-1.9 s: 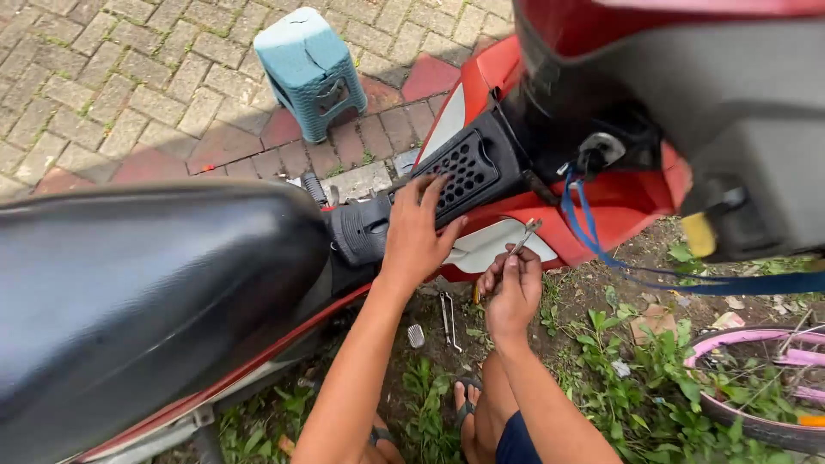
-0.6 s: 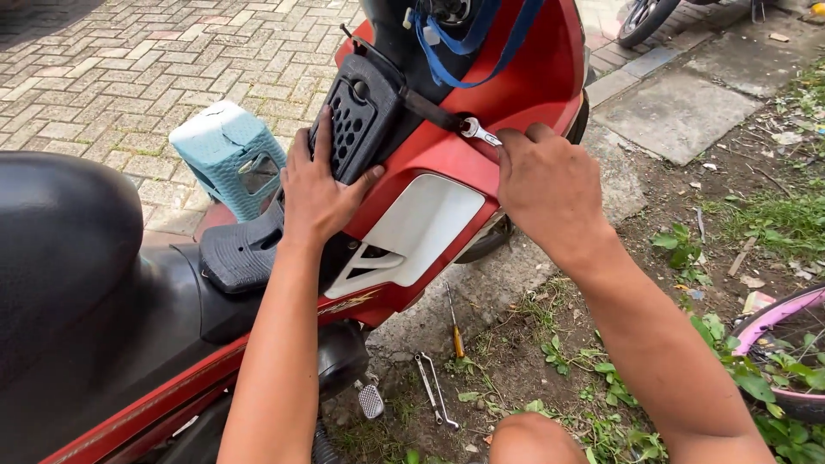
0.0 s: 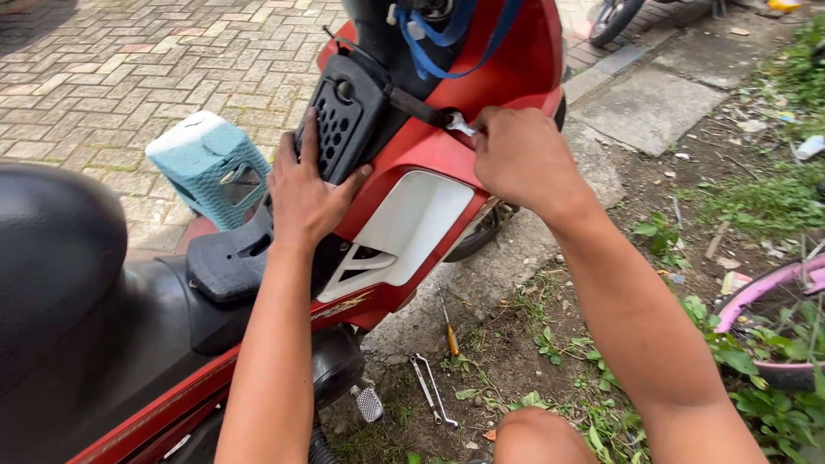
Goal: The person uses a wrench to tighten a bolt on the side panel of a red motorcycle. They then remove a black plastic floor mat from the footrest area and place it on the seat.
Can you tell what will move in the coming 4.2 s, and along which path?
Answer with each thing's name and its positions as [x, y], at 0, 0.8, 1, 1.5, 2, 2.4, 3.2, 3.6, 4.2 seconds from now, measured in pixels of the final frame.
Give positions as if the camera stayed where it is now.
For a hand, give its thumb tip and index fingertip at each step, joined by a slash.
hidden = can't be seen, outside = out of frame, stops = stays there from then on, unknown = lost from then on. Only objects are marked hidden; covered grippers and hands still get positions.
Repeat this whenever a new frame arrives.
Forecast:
silver combination wrench: [474, 133] [467, 132] [469, 129] [467, 125] [464, 129] [451, 119] [478, 145] [482, 138] [477, 134]
left hand: [371, 167]/[310, 109] [374, 187]/[311, 152] [396, 214]/[352, 179] [450, 246]/[414, 205] [469, 223]/[447, 198] [461, 210]/[451, 195] [427, 225]/[420, 207] [429, 238]/[419, 218] [454, 253]/[444, 231]
right hand: [477, 135]/[480, 135] [470, 141]/[474, 139] [486, 137]/[484, 134] [471, 121]/[486, 144] [474, 127]/[492, 143] [467, 126]/[469, 117] [484, 148]/[479, 148] [493, 148]/[478, 126] [488, 137]/[477, 132]

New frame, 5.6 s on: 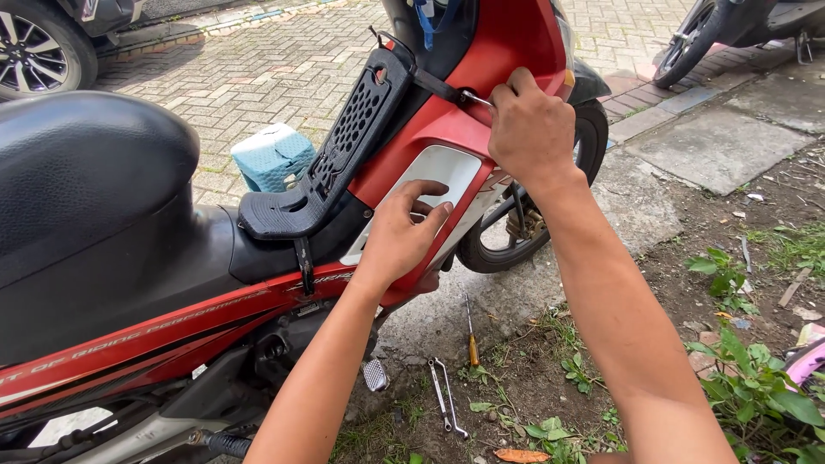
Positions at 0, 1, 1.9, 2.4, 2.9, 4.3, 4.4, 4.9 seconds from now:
silver combination wrench: [487, 104] [479, 108] [487, 103] [455, 115] [450, 104] [450, 124] [429, 135] [483, 121]
left hand: [449, 204]/[446, 194] [443, 211]/[442, 199] [444, 214]/[442, 202] [424, 182]/[426, 175] [455, 115]/[453, 116] [467, 121]/[455, 109] [445, 113]/[429, 100] [492, 122]/[491, 131]
right hand: [493, 105]/[502, 106] [486, 111]/[490, 117] [490, 104]/[498, 105] [463, 131]/[455, 121] [420, 156]/[414, 144] [458, 132]/[437, 157] [483, 142]/[472, 170] [496, 149]/[478, 139]

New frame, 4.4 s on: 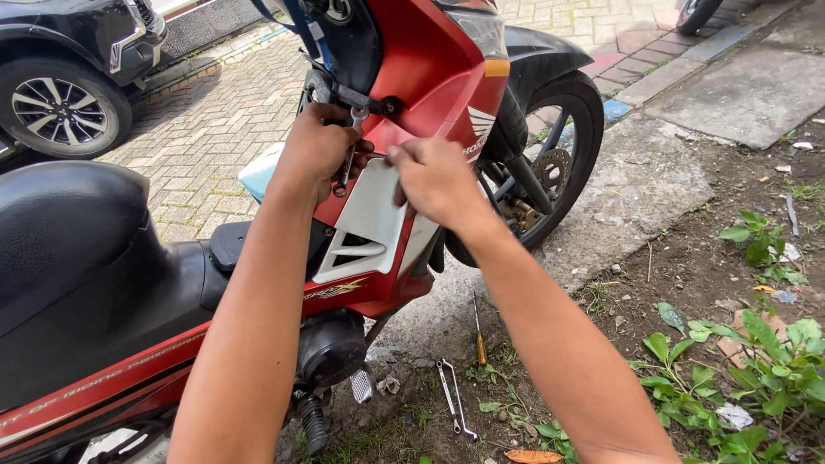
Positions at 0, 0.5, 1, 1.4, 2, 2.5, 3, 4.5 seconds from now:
silver combination wrench: [349, 152] [383, 135] [385, 118] [371, 127] [375, 138] [375, 110] [377, 118] [381, 123]
left hand: [357, 129]/[346, 117] [384, 137]/[394, 143] [387, 138]/[380, 133] [363, 142]/[366, 132] [364, 156]/[370, 147] [343, 128]/[354, 130] [348, 120]/[352, 109] [371, 132]/[364, 133]
right hand: [391, 155]/[386, 184] [409, 159]/[386, 153] [384, 174]/[381, 176] [360, 186]/[360, 185] [359, 193]/[361, 198] [339, 176]/[323, 173] [315, 163]/[304, 160] [368, 187]/[377, 186]

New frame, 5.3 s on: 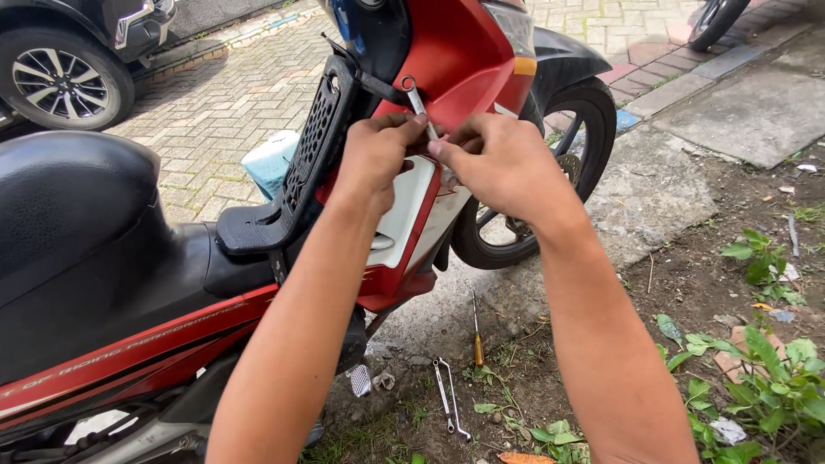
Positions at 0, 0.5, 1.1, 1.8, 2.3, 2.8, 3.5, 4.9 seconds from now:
silver combination wrench: [429, 129] [416, 111] [417, 77] [369, 67] [410, 84] [447, 99] [437, 115] [584, 74]
left hand: [426, 120]/[424, 120] [423, 111]/[426, 110] [376, 108]/[374, 86] [381, 106]/[373, 81] [378, 103]/[369, 83] [383, 101]/[380, 84] [382, 97]/[384, 81] [408, 97]/[407, 109]
right hand: [444, 147]/[453, 148] [448, 128]/[435, 117] [443, 56]/[447, 69] [359, 39]/[335, 22] [376, 76]/[377, 71] [456, 98]/[471, 101] [448, 119]/[456, 127] [606, 88]/[604, 89]

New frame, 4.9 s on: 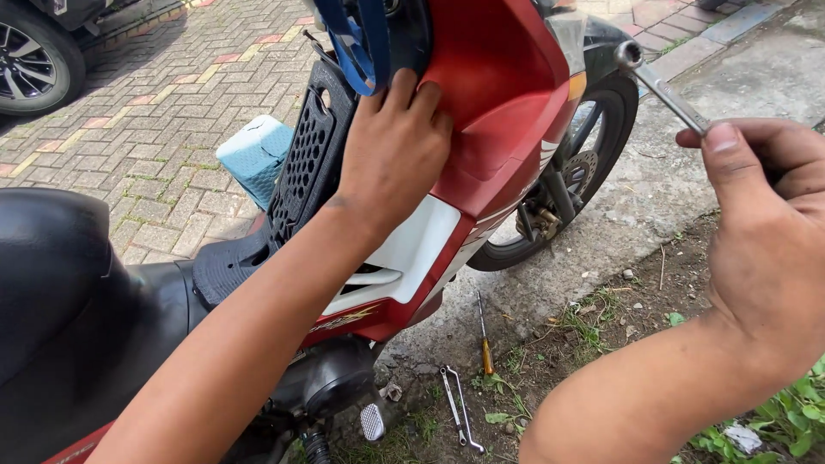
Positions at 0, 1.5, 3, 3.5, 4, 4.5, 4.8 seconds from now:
silver combination wrench: [683, 110] [484, 155] [439, 149] [440, 132] [454, 146] [446, 144] [443, 138]
left hand: [429, 123]/[427, 137] [389, 140]/[385, 103] [397, 129]/[401, 104] [392, 130]/[402, 105] [393, 129]/[405, 103] stops
right hand: [717, 132]/[713, 133] [501, 159]/[492, 148] [446, 168]/[457, 165] [469, 154]/[463, 139] [469, 146]/[467, 159] [464, 164]/[473, 170] [470, 161]/[460, 146]

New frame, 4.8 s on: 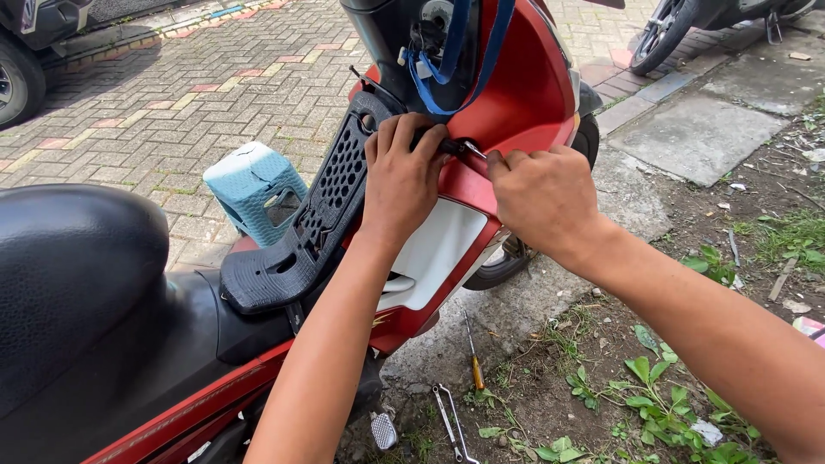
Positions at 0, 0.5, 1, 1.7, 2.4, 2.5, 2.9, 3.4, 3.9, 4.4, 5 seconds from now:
silver combination wrench: [483, 156] [490, 163] [488, 163] [486, 160] [478, 154] [478, 149] [498, 160] [525, 174] [500, 161] [487, 168] [481, 163]
left hand: [440, 145]/[451, 124] [442, 144]/[453, 124] [442, 145]/[452, 125] [443, 146]/[454, 126] [442, 152]/[442, 139] [441, 153]/[439, 139] [433, 131]/[451, 121] [454, 145]/[456, 144] [453, 147]/[448, 149] [449, 145]/[446, 142] [451, 145]/[453, 140]
right hand: [507, 174]/[496, 163] [502, 167]/[492, 168] [502, 163]/[494, 178] [499, 165]/[488, 171] [496, 182]/[485, 167] [503, 170]/[488, 160] [536, 149]/[529, 176] [542, 181]/[531, 183] [517, 151]/[501, 154] [496, 166]/[484, 170] [493, 169]/[480, 174]

